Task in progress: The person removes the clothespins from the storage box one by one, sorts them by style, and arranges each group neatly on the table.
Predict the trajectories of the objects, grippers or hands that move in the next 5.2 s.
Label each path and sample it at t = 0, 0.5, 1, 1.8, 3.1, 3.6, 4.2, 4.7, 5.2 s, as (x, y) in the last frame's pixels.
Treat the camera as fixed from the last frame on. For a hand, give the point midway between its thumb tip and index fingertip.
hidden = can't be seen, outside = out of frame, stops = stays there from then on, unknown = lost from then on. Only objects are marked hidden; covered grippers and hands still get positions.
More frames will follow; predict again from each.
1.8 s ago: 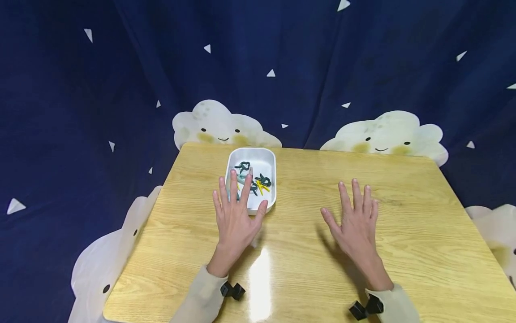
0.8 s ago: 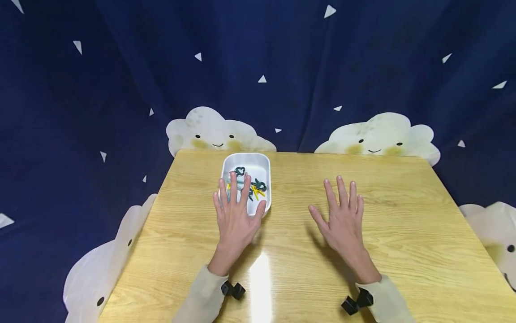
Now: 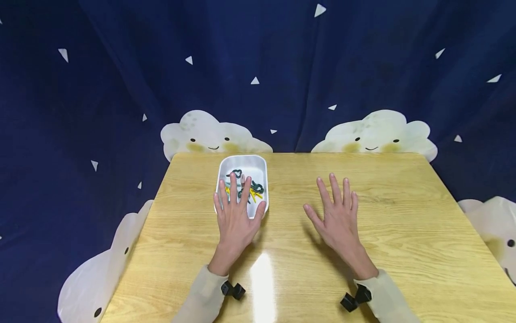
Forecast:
left hand: (258, 190) (259, 190) (250, 184) (236, 190) (235, 195) stops

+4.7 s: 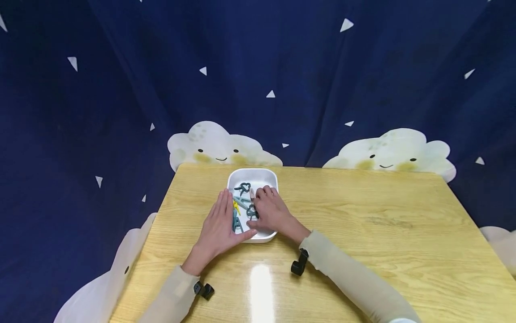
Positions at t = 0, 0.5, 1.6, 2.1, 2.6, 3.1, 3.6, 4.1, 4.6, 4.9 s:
dark green clover-shaped clip: (252, 212) (251, 209) (264, 194) (276, 188) (281, 185) (285, 183) (291, 185) (293, 186) (296, 186) (297, 186)
right hand: (253, 212) (251, 209) (268, 200) (278, 191) (283, 189) (288, 187) (294, 188) (296, 189) stops

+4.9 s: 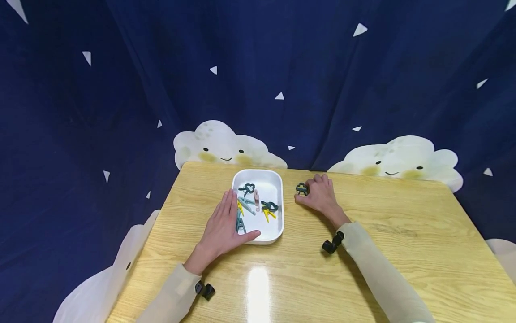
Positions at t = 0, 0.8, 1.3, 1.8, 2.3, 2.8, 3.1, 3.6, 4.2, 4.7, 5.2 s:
dark green clover-shaped clip: (270, 205) (270, 205) (270, 205) (270, 205) (270, 205) (266, 204) (264, 203) (257, 204) stops
right hand: (304, 191) (303, 191) (300, 189) (292, 186) (278, 196) (276, 210) (273, 209) (264, 212) stops

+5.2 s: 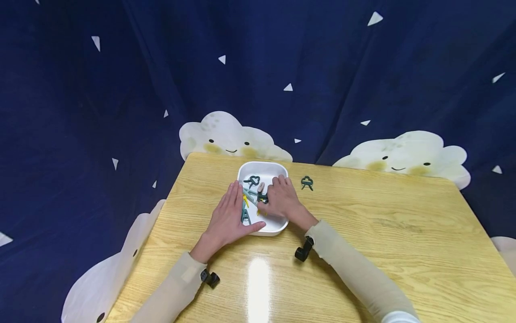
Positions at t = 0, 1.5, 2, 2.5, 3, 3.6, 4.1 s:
dark green clover-shaped clip: (263, 198) (261, 200) (261, 201) (273, 190) (307, 182) (322, 186) (322, 185)
right hand: (269, 202) (268, 205) (266, 205) (277, 192) (310, 184) (326, 186) (325, 186)

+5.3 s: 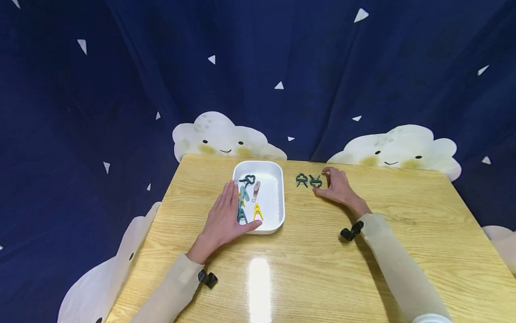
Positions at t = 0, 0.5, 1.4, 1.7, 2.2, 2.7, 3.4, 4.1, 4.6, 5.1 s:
right hand: (320, 180) (309, 182) (253, 185) (252, 184) (251, 190) (252, 187) (254, 183) (255, 187) (256, 192) (257, 193)

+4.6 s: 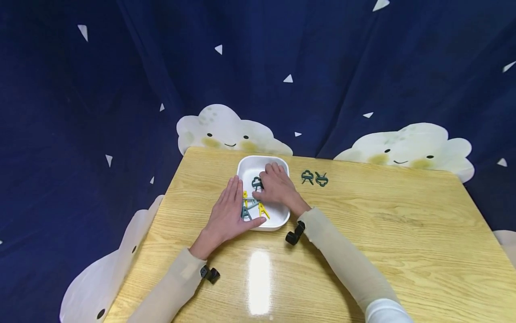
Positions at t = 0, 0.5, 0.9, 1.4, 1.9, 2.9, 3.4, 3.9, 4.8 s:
dark green clover-shaped clip: (257, 183) (257, 184) (257, 184) (257, 184) (257, 182) (266, 174) (277, 175) (295, 174) (327, 174)
right hand: (261, 188) (262, 190) (262, 190) (262, 190) (261, 188) (269, 179) (279, 179) (297, 178) (330, 179)

